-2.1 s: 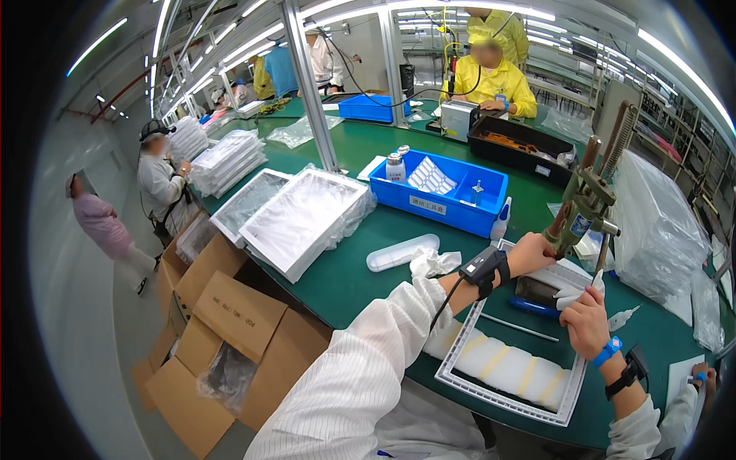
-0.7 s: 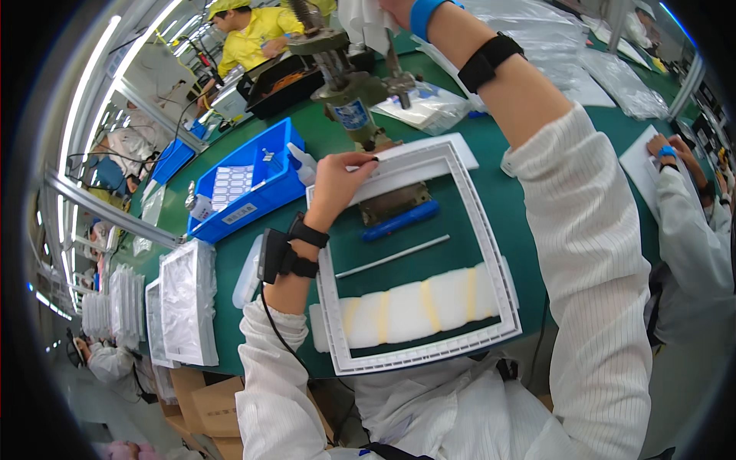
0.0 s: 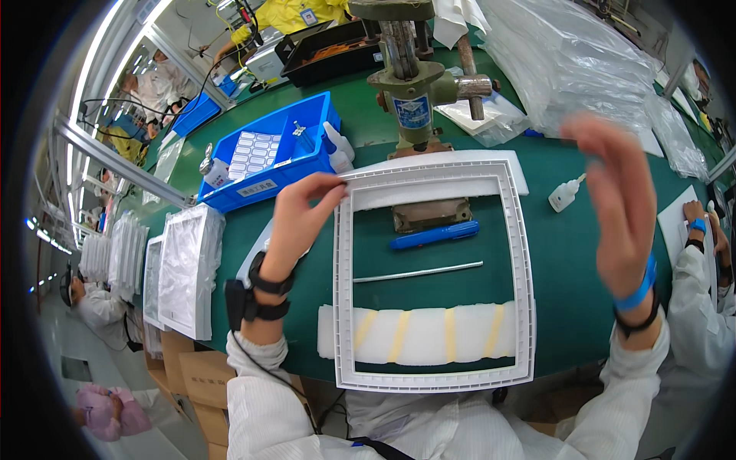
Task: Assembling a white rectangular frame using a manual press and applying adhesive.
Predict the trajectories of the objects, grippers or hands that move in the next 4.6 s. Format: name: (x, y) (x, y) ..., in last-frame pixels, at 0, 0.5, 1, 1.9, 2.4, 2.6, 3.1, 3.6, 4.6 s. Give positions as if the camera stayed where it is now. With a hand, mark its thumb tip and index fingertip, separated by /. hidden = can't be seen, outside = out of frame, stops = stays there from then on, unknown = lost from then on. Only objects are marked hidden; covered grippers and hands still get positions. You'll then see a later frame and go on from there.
small glue bottle with needle tip: (565, 194) (565, 194) (562, 197) (594, 261) (570, 304) (566, 311) (567, 314) (576, 306) (571, 308)
left hand: (341, 192)/(343, 184) (313, 236)/(313, 217) (306, 235)/(309, 215) (329, 254)/(319, 215) (320, 254)/(308, 217) stops
right hand: (597, 163)/(579, 132) (619, 213)/(635, 185) (558, 210)/(568, 193) (605, 277)/(587, 260) (577, 326)/(576, 302) (571, 327)/(574, 304) (565, 334)/(574, 305) (565, 329)/(578, 300) (558, 330)/(575, 301)

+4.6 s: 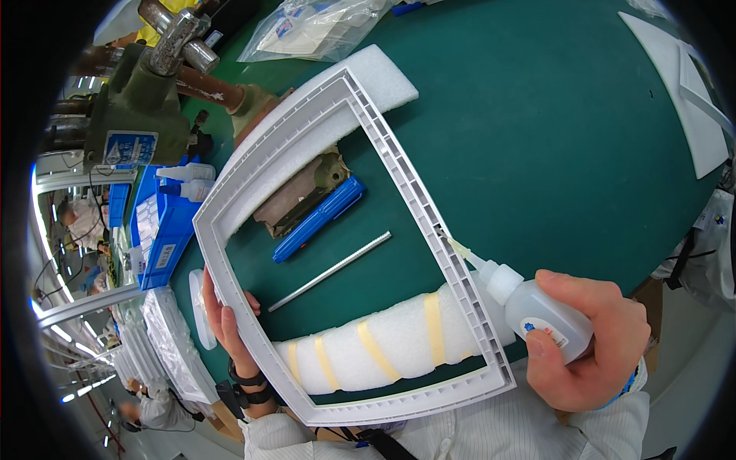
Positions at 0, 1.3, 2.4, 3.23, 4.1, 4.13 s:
white rectangular plastic frame: (340, 253) (347, 256) (354, 270) (356, 281) (340, 257) (340, 257)
small glue bottle with needle tip: (538, 313) (559, 278) (505, 407) (479, 449) (535, 386) (549, 378)
left hand: (226, 307)/(207, 266) (257, 292)/(231, 253) (233, 288)/(221, 244) (229, 287)/(221, 247) (192, 325)/(175, 297) (203, 349)/(186, 325)
right hand: (530, 330)/(550, 279) (569, 304)/(552, 265) (500, 429)/(519, 383) (472, 450)/(482, 432) (528, 399)/(533, 350) (545, 394)/(549, 346)

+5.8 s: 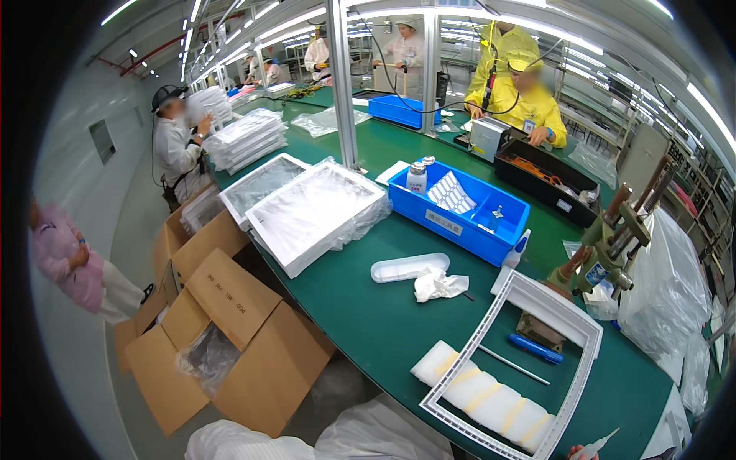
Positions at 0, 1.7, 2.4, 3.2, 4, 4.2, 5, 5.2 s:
white rectangular plastic frame: (517, 363) (517, 363) (509, 401) (512, 360) (530, 356) (530, 356) (521, 363) (521, 362)
small glue bottle with needle tip: (588, 450) (582, 449) (585, 452) outside outside stops
left hand: (360, 432)/(361, 440) (528, 376)/(558, 373) (568, 387)/(579, 380) (544, 310)/(547, 294) (523, 311)/(540, 303) (510, 341)/(537, 332) (462, 296)/(467, 289) (467, 311)/(475, 291)
right hand: (586, 451)/(589, 444) (578, 455)/(584, 447) (579, 459)/(586, 451) outside/(592, 458) outside outside/(540, 456) outside/(542, 451) outside/(540, 454)

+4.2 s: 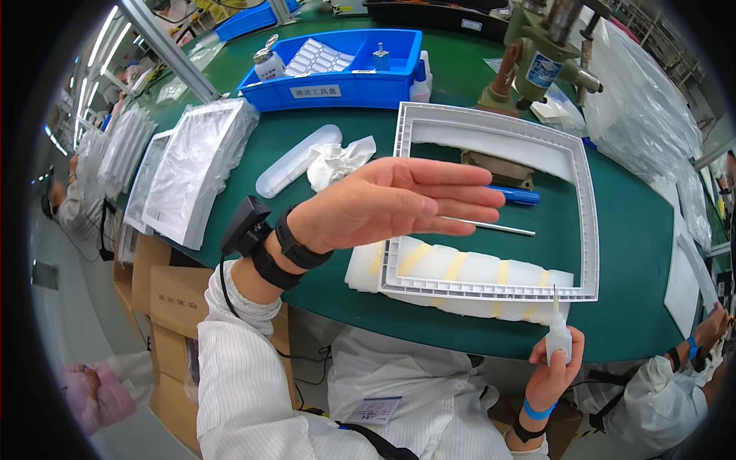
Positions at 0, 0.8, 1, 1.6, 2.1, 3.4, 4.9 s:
small glue bottle with needle tip: (558, 340) (555, 334) (553, 337) (546, 348) (556, 352) (552, 341) (614, 305)
left hand: (441, 201)/(485, 172) (370, 163)/(380, 152) (385, 178)/(390, 149) (385, 169)/(389, 141) (385, 168)/(390, 140) (391, 180)/(394, 151) (388, 171)/(393, 148)
right hand: (561, 348)/(559, 330) (560, 344)/(559, 321) (554, 349)/(558, 326) (541, 357)/(555, 332) (546, 357)/(565, 331) (547, 353)/(553, 330) (611, 306)/(617, 294)

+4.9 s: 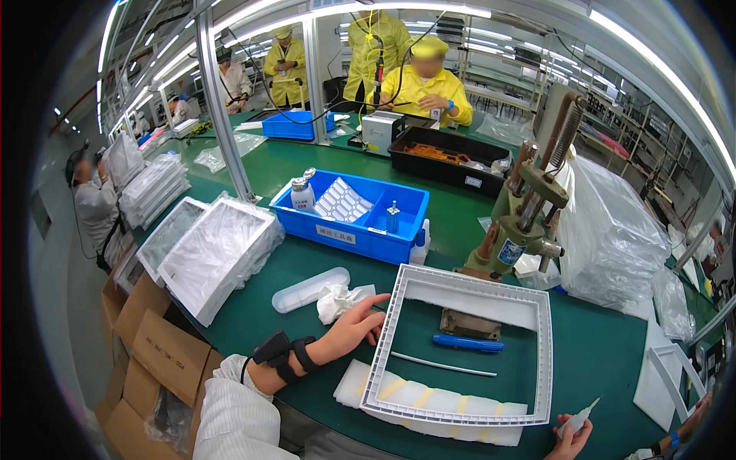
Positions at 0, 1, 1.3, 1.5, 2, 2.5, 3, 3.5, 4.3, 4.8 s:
white rectangular plastic frame: (462, 345) (462, 345) (462, 345) (462, 345) (462, 345) (462, 345) (463, 344) (485, 357) (432, 372) (439, 367)
left hand: (382, 316)/(389, 297) (381, 316)/(389, 298) (381, 316)/(389, 298) (381, 316)/(389, 298) (379, 312)/(386, 294) (442, 280)/(447, 263) (454, 280)/(447, 272) (448, 285)/(439, 280) (369, 318)/(357, 320) (363, 344)/(351, 340)

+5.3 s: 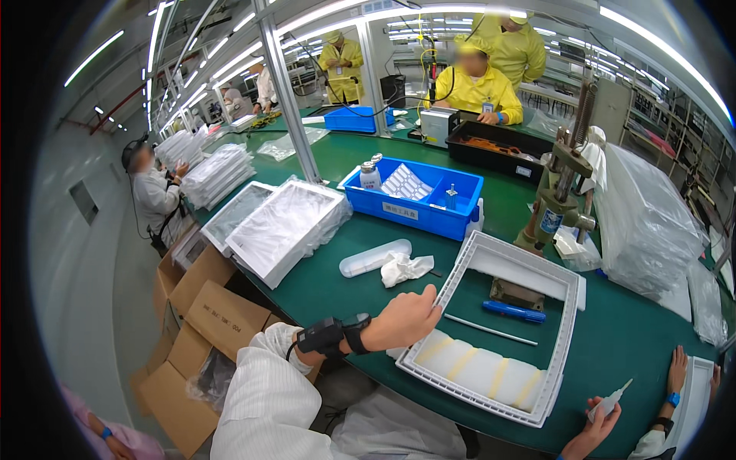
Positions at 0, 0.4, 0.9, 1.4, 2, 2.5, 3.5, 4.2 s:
white rectangular plastic frame: (499, 324) (499, 321) (498, 328) (492, 338) (484, 342) (484, 342) (488, 337) (491, 327)
small glue bottle with needle tip: (606, 405) (593, 414) (558, 429) (501, 447) (505, 458) (508, 452) (517, 450) (622, 379)
left hand: (439, 308)/(426, 304) (444, 302)/(429, 300) (453, 281)/(459, 294) (449, 273)/(462, 288) (447, 273)/(461, 287) (449, 270)/(460, 288) (445, 273)/(458, 288) (442, 289)/(455, 298)
right hand: (604, 407)/(609, 398) (591, 418)/(595, 405) (558, 432)/(564, 416) (491, 454)/(514, 438) outside/(516, 448) (495, 459)/(522, 436) (512, 456)/(531, 438) (619, 383)/(627, 367)

